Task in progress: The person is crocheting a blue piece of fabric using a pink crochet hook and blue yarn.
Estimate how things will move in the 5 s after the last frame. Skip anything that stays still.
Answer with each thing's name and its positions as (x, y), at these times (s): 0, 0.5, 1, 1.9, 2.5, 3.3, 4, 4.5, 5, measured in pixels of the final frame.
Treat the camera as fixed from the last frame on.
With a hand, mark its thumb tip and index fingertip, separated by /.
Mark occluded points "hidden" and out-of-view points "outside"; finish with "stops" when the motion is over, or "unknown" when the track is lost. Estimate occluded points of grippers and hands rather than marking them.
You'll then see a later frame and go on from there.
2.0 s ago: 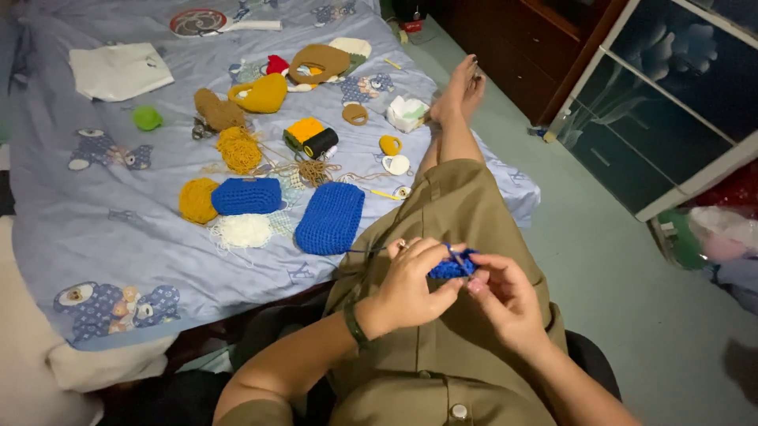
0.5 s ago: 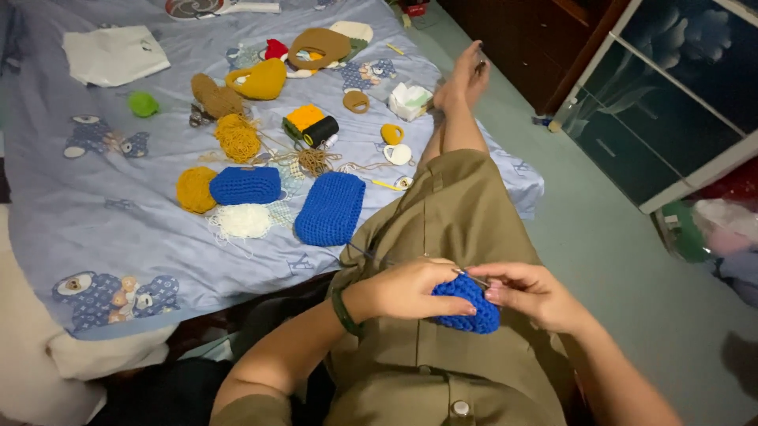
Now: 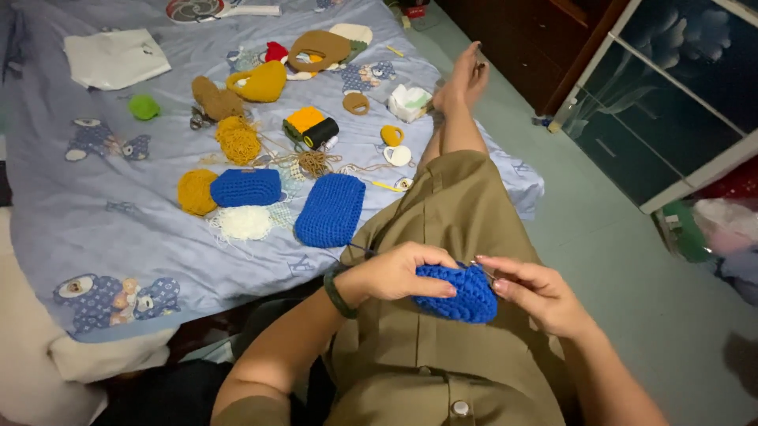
small blue crochet piece: (459, 295) (454, 276) (438, 274) (441, 271) (455, 273) (450, 269) (442, 281) (453, 307) (462, 292)
pink-handled crochet hook: (490, 276) (487, 265) (466, 280) (478, 272) (479, 264) (470, 269) (478, 277) (503, 302) (482, 274)
left hand: (456, 293)/(463, 281) (448, 287)/(454, 273) (443, 290)/(443, 278) (449, 285)/(448, 278) (456, 288)/(458, 276) (469, 272)/(464, 229) (439, 287)/(433, 281) (444, 316)/(445, 310) (454, 306)/(451, 291)
right hand: (494, 286)/(478, 256) (494, 276)/(479, 249) (513, 294)/(468, 279) (506, 274)/(471, 267) (490, 279)/(477, 257) (478, 277)/(471, 256) (506, 282)/(489, 280) (519, 304)/(513, 310) (490, 285)/(477, 266)

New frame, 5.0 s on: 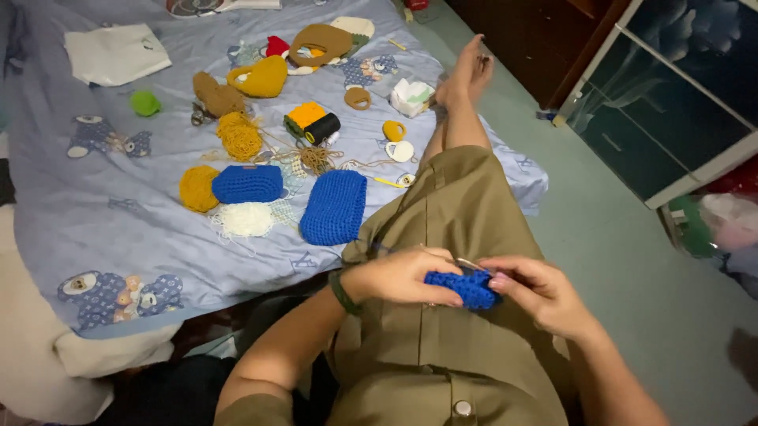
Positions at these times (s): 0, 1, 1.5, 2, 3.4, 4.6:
small blue crochet piece: (465, 289) (641, 255) (641, 256) (642, 213) (640, 213) hidden
pink-handled crochet hook: (486, 271) (648, 243) (740, 228) (744, 186) (689, 207) hidden
large blue crocheted pouch: (334, 207) (323, 230) (344, 227) (362, 112) (442, 52) (442, 52)
blue yarn strand: (375, 247) (460, 236) (478, 223) (511, 148) (568, 127) (461, 307)
left hand: (457, 303)/(454, 287) (345, 244)/(356, 230) (308, 213)/(314, 201) (330, 138)/(310, 122) (414, 182)/(419, 185) (445, 314)/(446, 285)
right hand: (494, 281)/(481, 262) (722, 270)/(726, 235) (722, 252)/(710, 236) (730, 222)/(746, 196) (681, 233)/(685, 215) (453, 66)/(479, 55)

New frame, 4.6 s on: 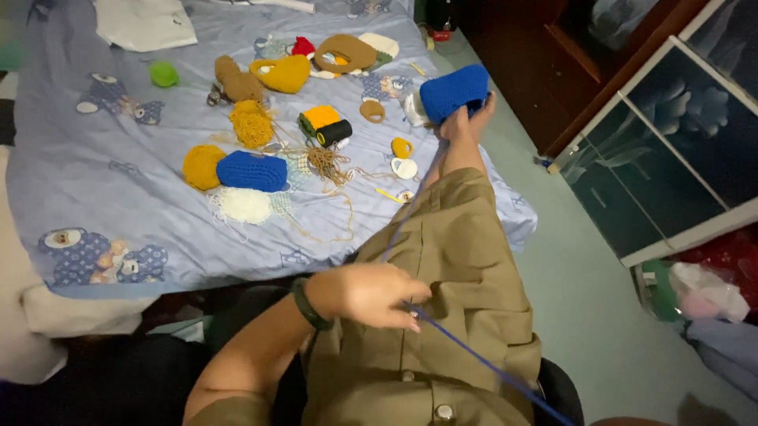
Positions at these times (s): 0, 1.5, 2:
pink-handled crochet hook: hidden (467, 274) (453, 278)
blue yarn strand: (436, 325) (419, 199) (419, 203)
left hand: (421, 329)/(426, 303) (435, 288)/(446, 246) (431, 297)/(439, 264)
right hand: (464, 105)/(489, 100) (468, 282)/(459, 259) (464, 287)/(452, 274)

